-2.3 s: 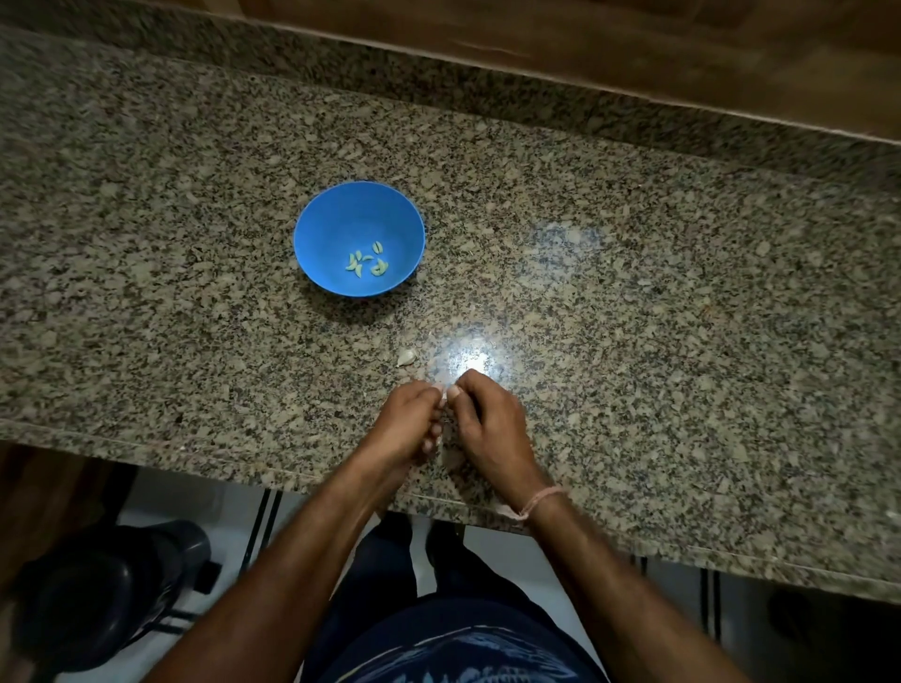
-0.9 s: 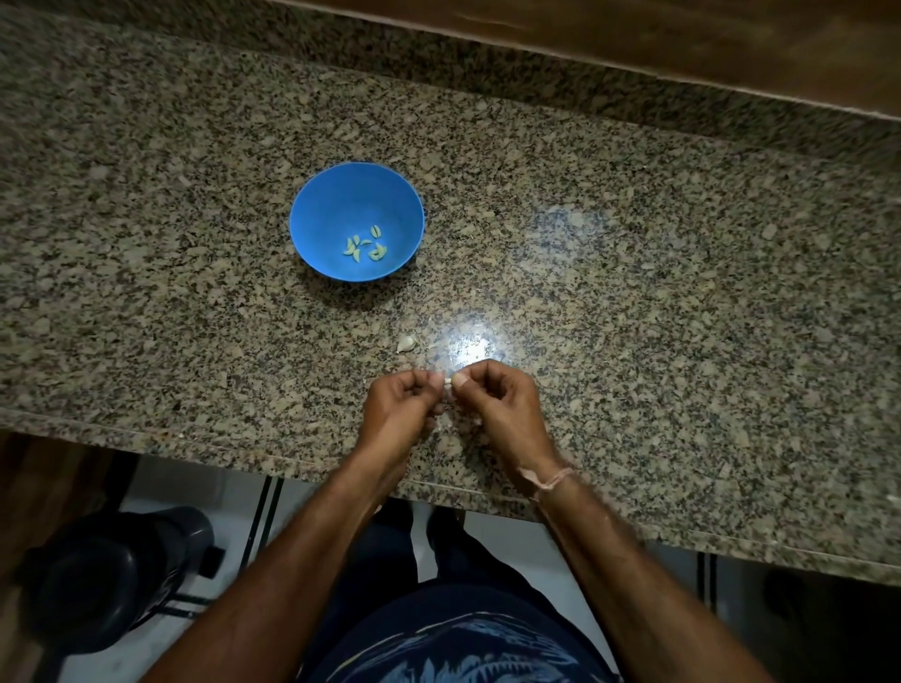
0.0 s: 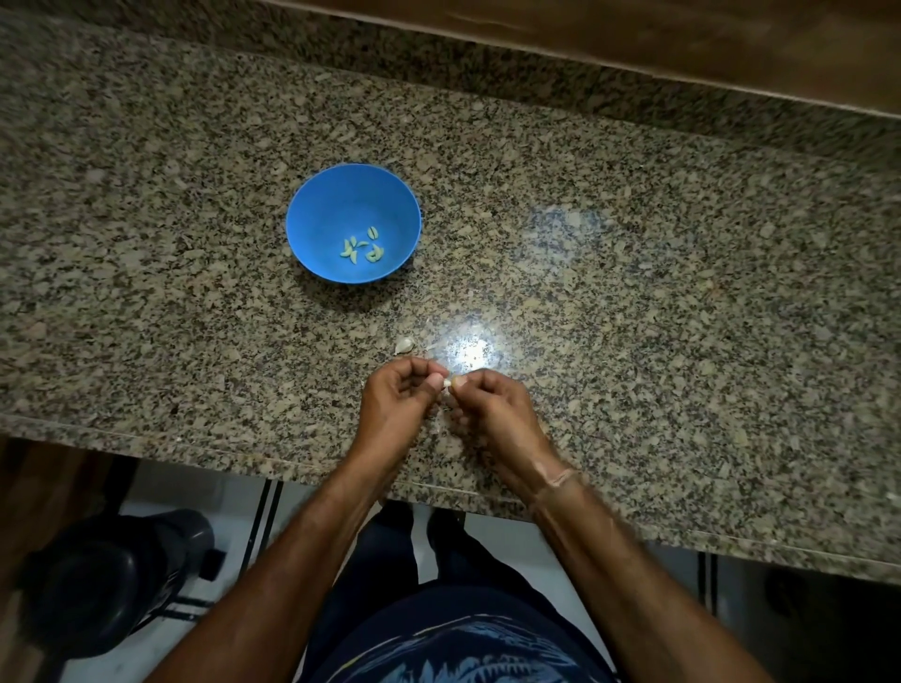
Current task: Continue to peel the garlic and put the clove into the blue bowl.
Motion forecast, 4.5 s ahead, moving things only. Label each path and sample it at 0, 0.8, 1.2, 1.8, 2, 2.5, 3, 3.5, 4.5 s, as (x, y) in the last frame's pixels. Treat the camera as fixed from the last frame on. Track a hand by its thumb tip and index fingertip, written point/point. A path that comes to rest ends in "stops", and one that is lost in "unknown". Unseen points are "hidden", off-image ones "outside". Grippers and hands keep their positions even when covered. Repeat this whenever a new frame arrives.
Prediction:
small garlic clove: (448, 382) (446, 377) (444, 373) (429, 363) (430, 363) (451, 373) (370, 363) stops
papery garlic skin: hidden hidden hidden (449, 376) (458, 393) hidden hidden hidden (416, 401)
left hand: (437, 381)/(443, 376) (436, 374)/(437, 377) (437, 368)/(437, 380) (425, 355)/(431, 365) (427, 357)/(431, 376) (436, 380)/(441, 369) (369, 372)/(366, 357) (458, 399)/(447, 378) (416, 398)/(410, 405)
right hand: (459, 382)/(456, 391) (451, 382)/(447, 388) (455, 376)/(453, 383) (457, 376)/(457, 383) (463, 389)/(465, 395) (461, 373)/(462, 375) (454, 402)/(454, 374) (485, 391)/(479, 364) (429, 374)/(432, 330)

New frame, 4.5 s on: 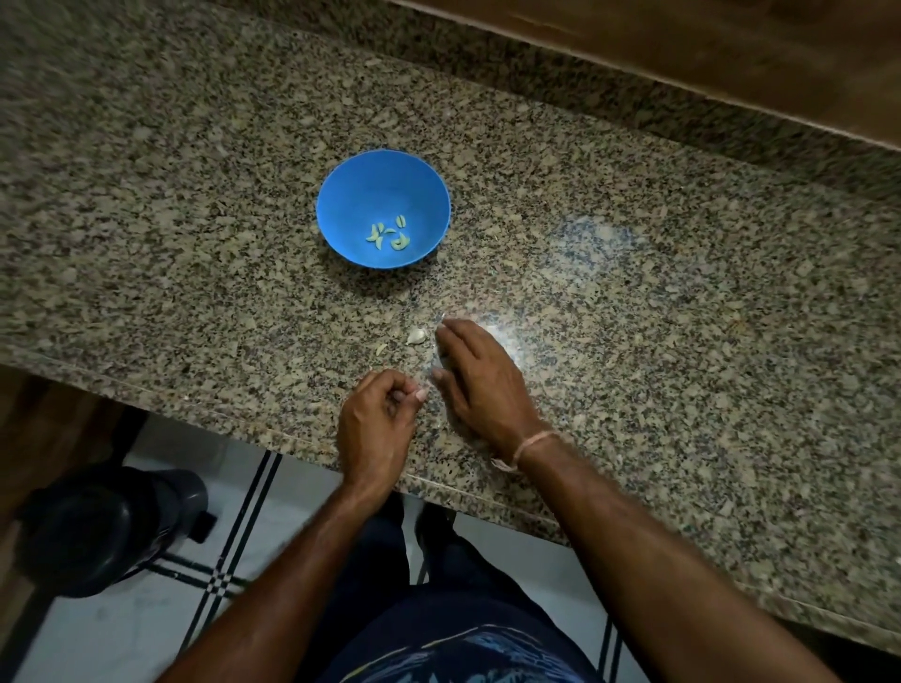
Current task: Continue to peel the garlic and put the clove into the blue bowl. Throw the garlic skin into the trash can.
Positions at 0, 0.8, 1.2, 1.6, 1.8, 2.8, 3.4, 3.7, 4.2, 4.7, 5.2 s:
papery garlic skin: (421, 393) (403, 403) (405, 404) (407, 402) (407, 403) outside outside (13, 601) hidden hidden hidden
left hand: (421, 391)/(414, 396) (405, 395)/(394, 404) (405, 396)/(396, 404) (408, 396)/(397, 404) (408, 396)/(398, 406) outside outside (10, 601)/(15, 608) (53, 540)/(67, 537) outside outside
right hand: (437, 368)/(446, 325) (485, 425)/(489, 377) (473, 396)/(466, 373) (434, 396)/(434, 380) (439, 384)/(438, 384) outside outside (49, 577)/(35, 582) (62, 536)/(73, 546) outside outside/(9, 554)

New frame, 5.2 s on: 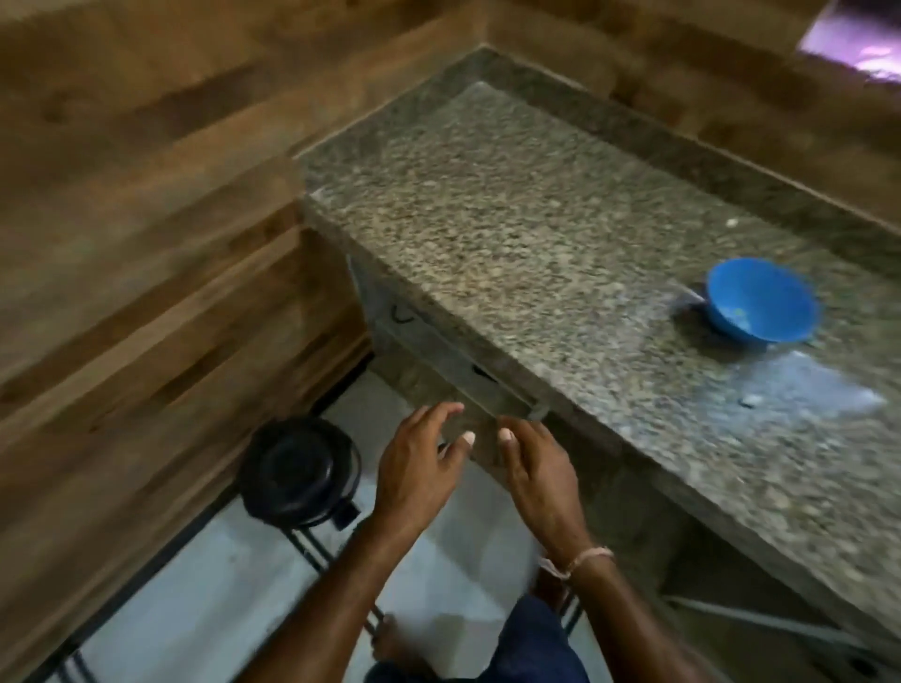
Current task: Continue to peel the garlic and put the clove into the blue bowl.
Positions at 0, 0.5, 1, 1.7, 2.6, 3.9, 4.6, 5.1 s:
unpeeled white garlic piece: (750, 400) (750, 400) (750, 400) (762, 400) (836, 397) (776, 396) stops
left hand: (469, 431)/(462, 403) (724, 418)/(713, 397) (720, 393)/(731, 394) (768, 404)/(781, 387) (840, 402)/(844, 390) (773, 398)/(772, 391) (796, 428)/(793, 428) (804, 431)/(801, 438)
right hand: (504, 429)/(495, 429) (761, 435)/(757, 419) (758, 421)/(790, 379) (755, 420)/(793, 380) (846, 401)/(856, 399) (817, 443)/(819, 442) (807, 438)/(803, 435) (822, 436)/(818, 443)

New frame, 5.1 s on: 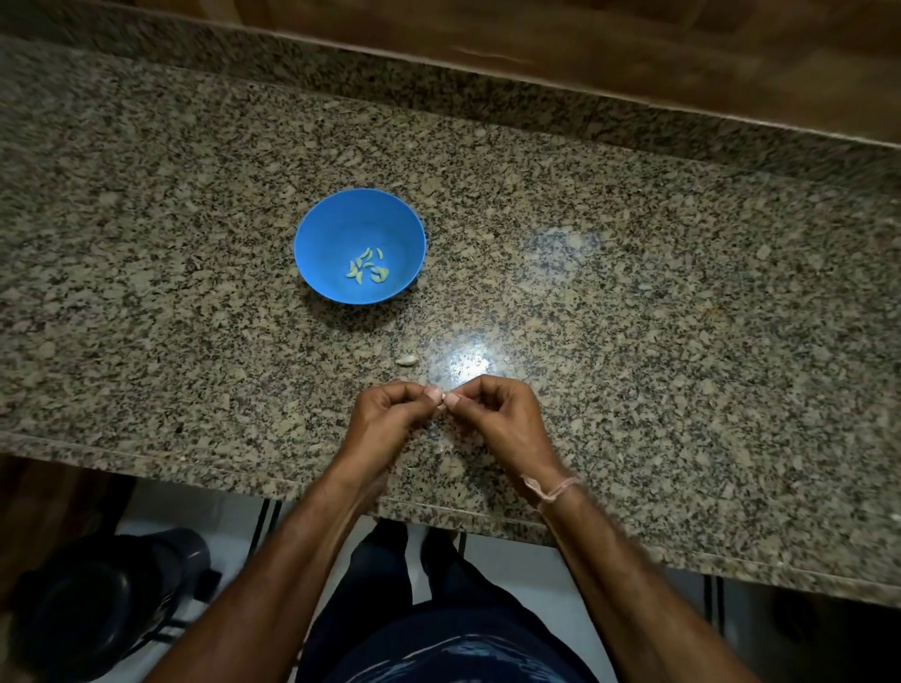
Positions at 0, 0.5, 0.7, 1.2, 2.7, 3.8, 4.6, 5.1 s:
left hand: (438, 395)/(441, 402) (442, 393)/(441, 403) (442, 399)/(438, 415) (436, 403)/(437, 422) (432, 406)/(437, 404) (439, 404)/(440, 397) (435, 390)/(437, 406) (433, 389)/(441, 396)
right hand: (448, 399)/(452, 403) (456, 401)/(453, 411) (454, 398)/(461, 420) (454, 401)/(462, 423) (462, 406)/(457, 409) (458, 400)/(453, 402) (452, 394)/(454, 405) (458, 390)/(459, 399)

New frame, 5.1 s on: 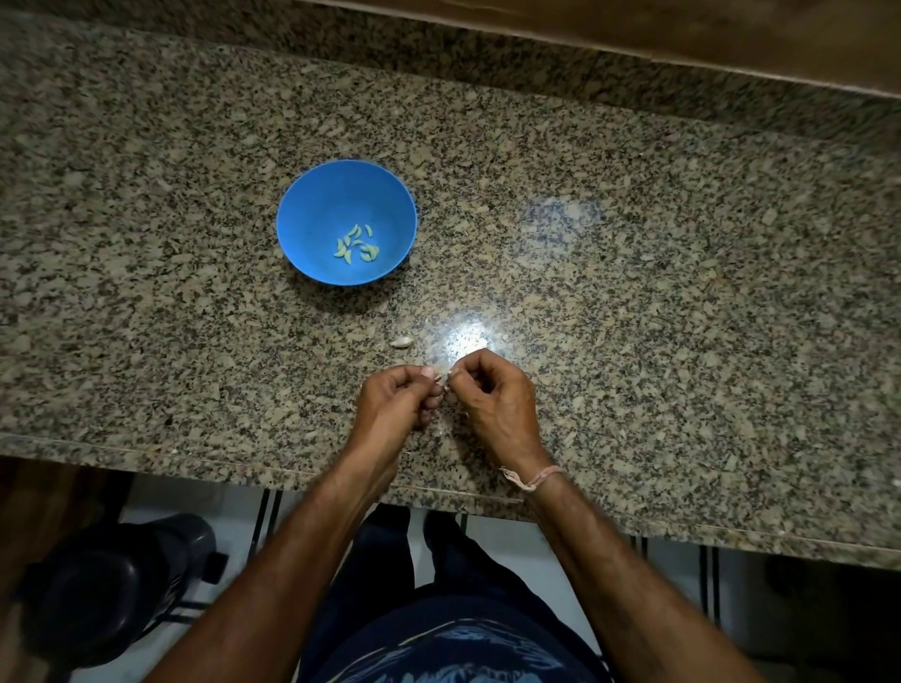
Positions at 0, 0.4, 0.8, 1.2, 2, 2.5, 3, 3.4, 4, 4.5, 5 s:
small garlic clove: (439, 376) (430, 374) (432, 373) (441, 375) (433, 369) (438, 366) (432, 341) (432, 346) (421, 354) (420, 362) (353, 242)
left hand: (430, 372)/(438, 379) (419, 366)/(423, 384) (424, 364)/(428, 385) (435, 368)/(442, 380) (434, 364)/(437, 377) (432, 366)/(434, 362) (416, 364)/(414, 362) (416, 362)/(415, 356) (415, 343)/(421, 362) (423, 365)/(420, 351) (393, 401)/(383, 371)
right hand: (456, 372)/(457, 380) (459, 376)/(458, 381) (451, 374)/(453, 373) (449, 371)/(449, 372) (443, 369)/(439, 362) (445, 368)/(444, 373) (454, 377)/(450, 373) (436, 342)/(439, 342) (442, 365)/(443, 345) (431, 360)/(432, 364) (461, 391)/(459, 361)

